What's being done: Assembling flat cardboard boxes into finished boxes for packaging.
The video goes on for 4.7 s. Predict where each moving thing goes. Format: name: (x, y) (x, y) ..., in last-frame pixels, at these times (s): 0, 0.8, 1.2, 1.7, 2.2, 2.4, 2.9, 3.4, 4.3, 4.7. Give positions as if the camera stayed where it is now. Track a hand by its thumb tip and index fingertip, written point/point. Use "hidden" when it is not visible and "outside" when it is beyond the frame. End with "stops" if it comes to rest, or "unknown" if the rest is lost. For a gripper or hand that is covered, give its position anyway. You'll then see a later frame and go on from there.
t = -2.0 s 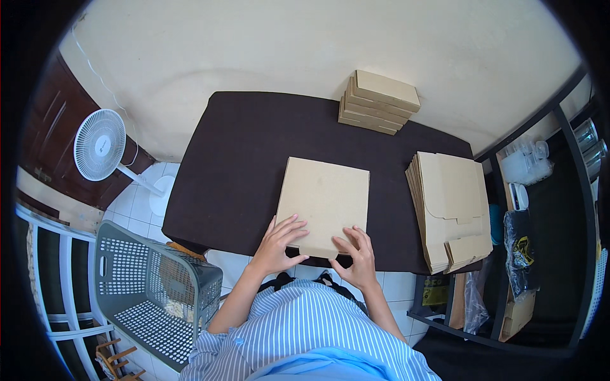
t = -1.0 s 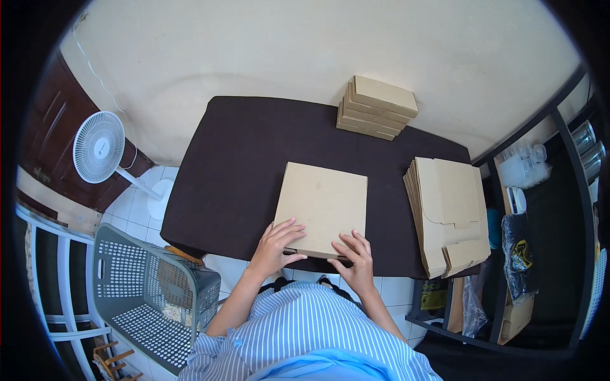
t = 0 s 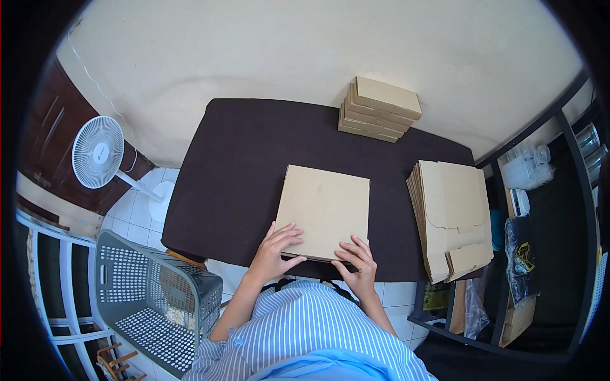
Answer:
square brown cardboard box: (323, 212) (324, 211) (322, 211) (324, 214) (323, 212) (321, 183) (246, 123) (233, 118) (233, 113) (233, 113)
left hand: (303, 259)/(301, 243) (306, 259)/(302, 246) (305, 258)/(302, 248) (315, 240)/(307, 205) (289, 243)/(273, 216) (281, 217)/(267, 190) (213, 141)/(210, 135) (197, 132)/(198, 130) (272, 201)/(259, 195) (265, 227)/(252, 219)

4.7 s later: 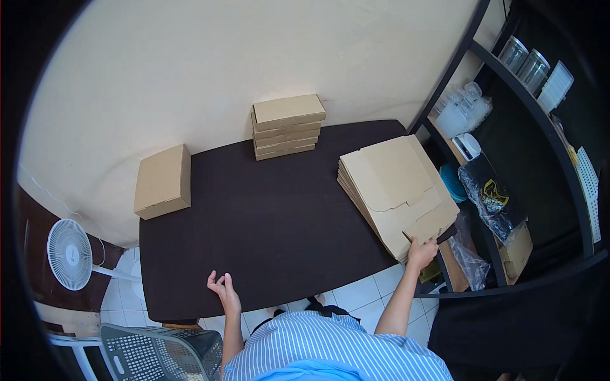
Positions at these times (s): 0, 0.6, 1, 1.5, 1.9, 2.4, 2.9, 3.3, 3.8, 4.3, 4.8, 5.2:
foldable brown cardboard box: (400, 192) (401, 194) (400, 192) (404, 185) (423, 178) (343, 241) (284, 240) (278, 245) (277, 243) (271, 228) stops
left hand: (225, 274)/(213, 271) (256, 287)/(238, 280) (257, 288)/(239, 281) (261, 286)/(241, 279) (294, 280)/(284, 270) (298, 269)/(294, 259) (238, 269)/(228, 255) (232, 274)/(217, 262) (260, 277)/(258, 261) (244, 202)/(232, 172) (238, 203)/(223, 181) (259, 270)/(238, 255)
right hand: (413, 238)/(432, 237) (418, 229)/(430, 232) (422, 226)/(431, 229) (436, 228)/(435, 226) (461, 211)/(462, 203) (358, 296)/(363, 287) (331, 288)/(330, 291) (321, 293)/(338, 301) (312, 274)/(314, 265) (313, 298)/(311, 277) (317, 311)/(326, 305) (316, 224)/(314, 214)

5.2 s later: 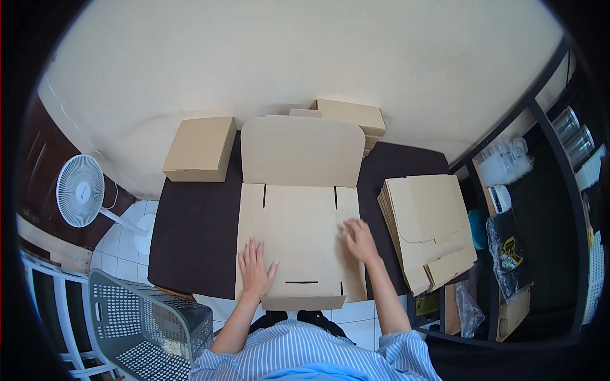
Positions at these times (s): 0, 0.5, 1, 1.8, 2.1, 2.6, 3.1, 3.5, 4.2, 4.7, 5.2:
left hand: (276, 264)/(260, 243) (274, 265)/(254, 244) (273, 263)/(241, 240) (275, 309)/(230, 283) (273, 309)/(231, 285) (269, 309)/(263, 293) (247, 276)/(236, 261) (250, 273)/(251, 267) (275, 284)/(288, 275) (269, 290)/(289, 273) (262, 297)/(288, 272)
right hand: (345, 234)/(346, 224) (344, 198)/(346, 188) (346, 202)/(354, 188) (341, 295)/(371, 276) (350, 289)/(374, 274) (341, 285)/(358, 270) (345, 281)/(345, 275) (341, 281)/(343, 277) (347, 288)/(342, 271) (347, 304)/(340, 270) (340, 305)/(343, 264)

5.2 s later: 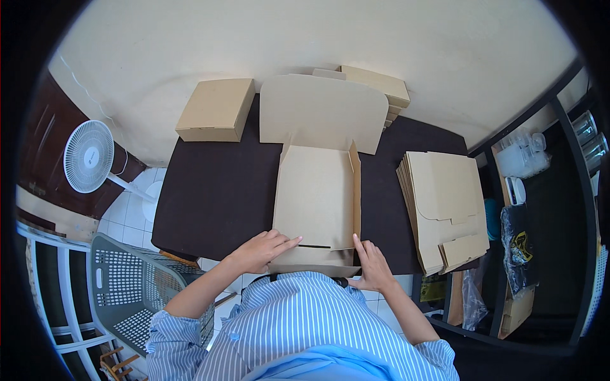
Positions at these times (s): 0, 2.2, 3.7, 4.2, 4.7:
left hand: (269, 263)/(299, 238) (278, 261)/(284, 237) (286, 250)/(286, 214) (279, 252)/(283, 238) (302, 249)/(307, 246)
right hand: (349, 278)/(357, 234) (358, 254)/(363, 248) (347, 251)/(358, 225) (349, 250)/(347, 239) (340, 251)/(334, 248)

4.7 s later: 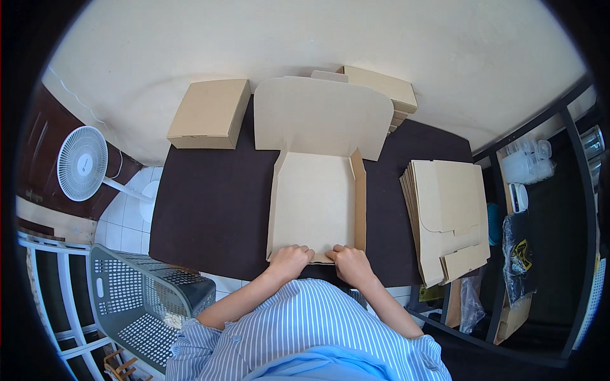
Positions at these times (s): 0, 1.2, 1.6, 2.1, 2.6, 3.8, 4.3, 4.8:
foldable brown cardboard box: (318, 192) (317, 192) (320, 192) (317, 189) (320, 187) (321, 214) (321, 219) (318, 225)
left hand: (303, 261)/(307, 257) (282, 171)/(291, 169) (281, 164)/(292, 171) (283, 163)/(252, 140) (285, 166)/(263, 144) (273, 203)/(266, 189) (284, 222)/(278, 190) (282, 261)/(268, 220)
right hand: (341, 262)/(335, 259) (355, 175)/(349, 176) (355, 172)/(347, 175) (351, 174)/(375, 151) (352, 173)/(372, 155) (367, 208)/(373, 203) (346, 226)/(371, 197) (349, 265)/(368, 231)

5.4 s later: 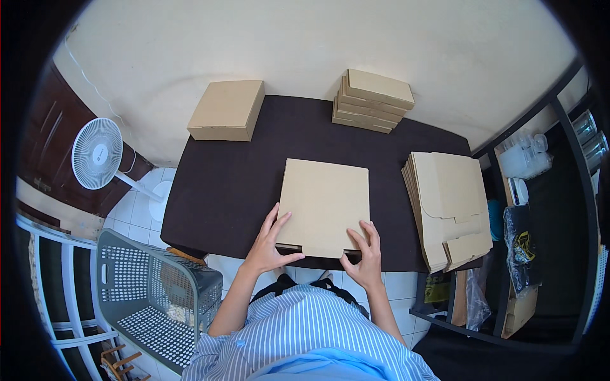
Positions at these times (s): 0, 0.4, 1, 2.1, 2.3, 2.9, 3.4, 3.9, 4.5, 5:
foldable brown cardboard box: (324, 207) (325, 205) (324, 204) (325, 203) (325, 203) (326, 204) (324, 205) (299, 176) (293, 131) (289, 119)
left hand: (302, 257)/(291, 213) (303, 253)/(288, 208) (303, 248)/(288, 207) (304, 248)/(287, 208) (304, 248)/(287, 208) (301, 240)/(291, 210) (295, 237)/(276, 214) (259, 212)/(249, 194) (261, 149)/(251, 146) (273, 148)/(255, 151)
right hand: (345, 255)/(350, 232) (346, 253)/(347, 233) (346, 251)/(347, 234) (347, 249)/(346, 232) (347, 250)/(346, 232) (323, 262)/(326, 239) (355, 247)/(368, 231) (340, 225)/(350, 205) (328, 158)/(333, 150) (318, 152)/(326, 143)

